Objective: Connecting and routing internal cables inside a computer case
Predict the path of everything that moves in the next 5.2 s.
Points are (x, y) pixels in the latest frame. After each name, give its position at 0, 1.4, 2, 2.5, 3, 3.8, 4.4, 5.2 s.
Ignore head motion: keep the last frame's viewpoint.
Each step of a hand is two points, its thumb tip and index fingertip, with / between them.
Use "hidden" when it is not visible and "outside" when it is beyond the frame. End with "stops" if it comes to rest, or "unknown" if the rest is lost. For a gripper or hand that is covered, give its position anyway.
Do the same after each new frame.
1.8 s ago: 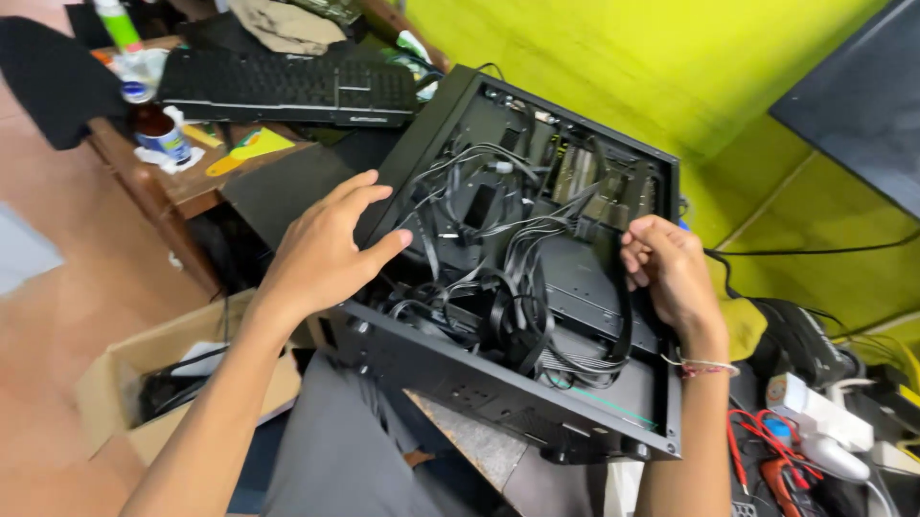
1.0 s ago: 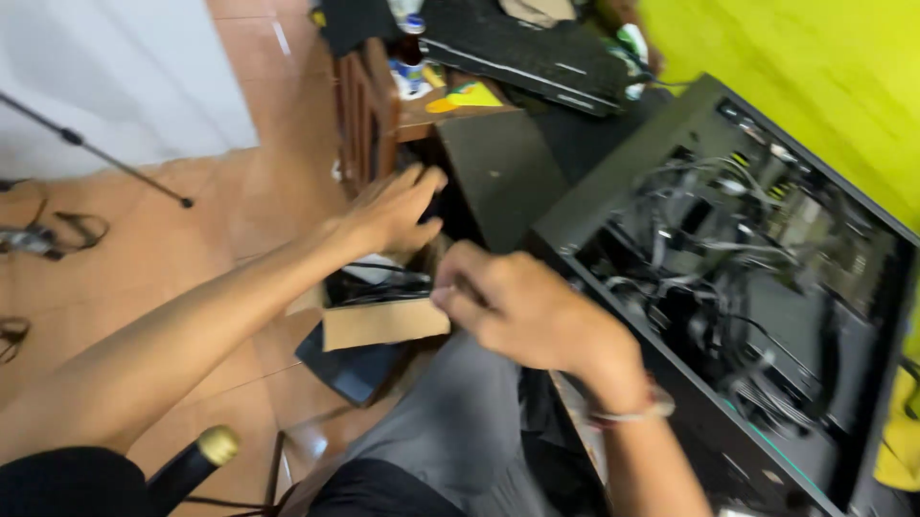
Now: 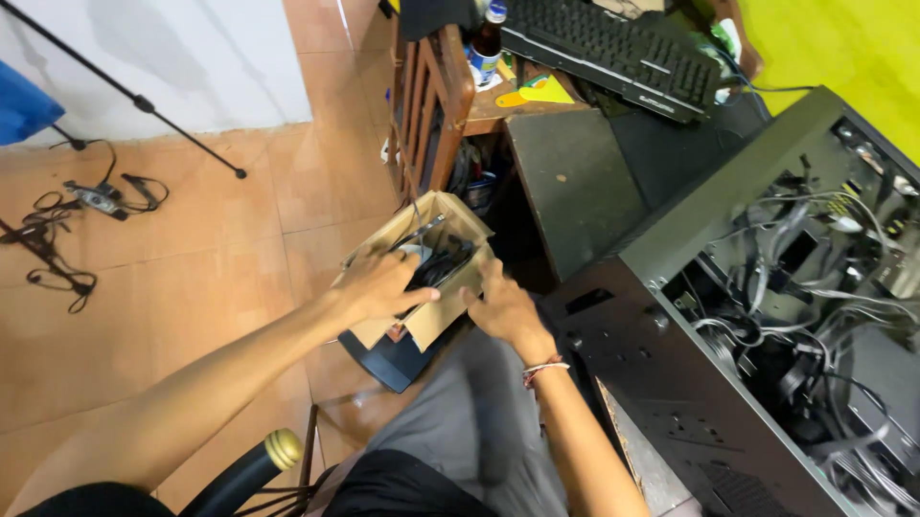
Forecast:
open cardboard box: (417, 269) (714, 267) stops
left hand: (436, 292)/(411, 271) outside outside outside/(861, 164) (878, 162)/(841, 124) outside (845, 165)/(843, 171) outside/(870, 192)
right hand: (464, 291)/(485, 273) outside outside outside outside outside outside outside

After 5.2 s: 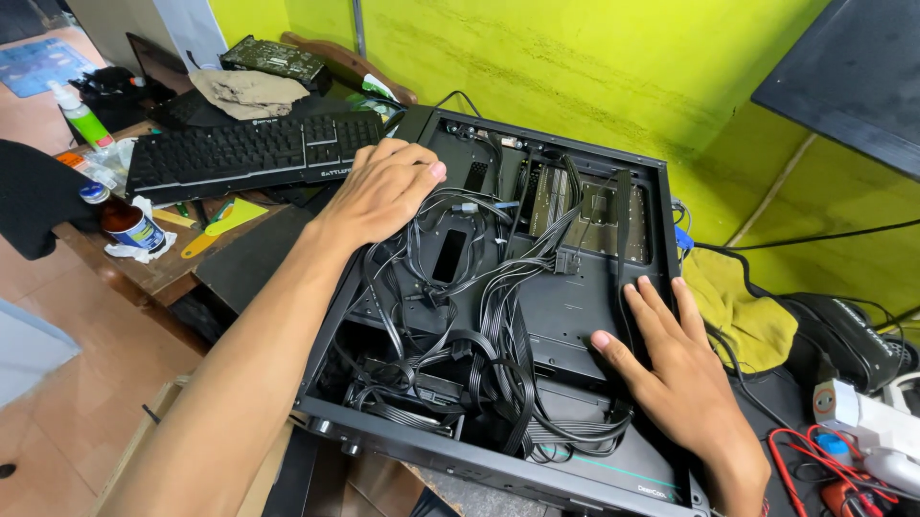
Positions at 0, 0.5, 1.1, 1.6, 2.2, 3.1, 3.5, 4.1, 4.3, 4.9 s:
thin black cable bundle with grey connector: (457, 205) (457, 205) (463, 209) (464, 207) (458, 206) (459, 206) (480, 207) (479, 201) stops
left hand: (438, 167)/(442, 182) (438, 168)/(442, 161) (473, 232)/(477, 192) (444, 220)/(476, 190) (433, 171)/(412, 202) (446, 179)/(452, 179) (477, 228)/(454, 225) (462, 219)/(453, 218) (452, 213)/(454, 222) (469, 231)/(457, 215)

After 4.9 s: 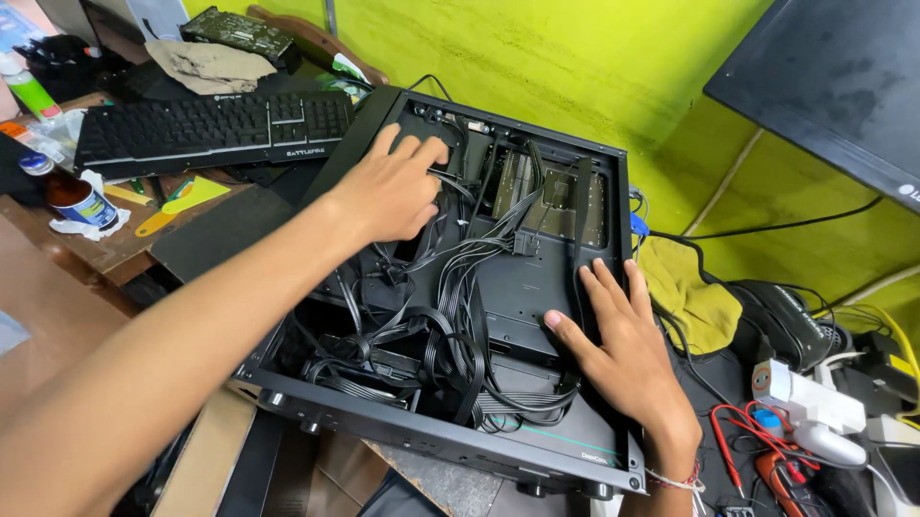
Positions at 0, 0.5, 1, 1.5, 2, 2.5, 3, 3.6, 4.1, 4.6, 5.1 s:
thin black cable bundle with grey connector: (443, 182) (451, 193) (448, 188) (459, 194) (444, 187) (430, 188) stops
left hand: (430, 212)/(418, 197) (429, 191)/(422, 207) (431, 212)/(427, 212) (423, 206)/(427, 211) (421, 198)/(423, 201) (437, 208)/(414, 192) (440, 204)/(448, 175) (423, 197)/(445, 175) (414, 192)/(445, 176) (412, 194)/(443, 176) (400, 192)/(439, 174)

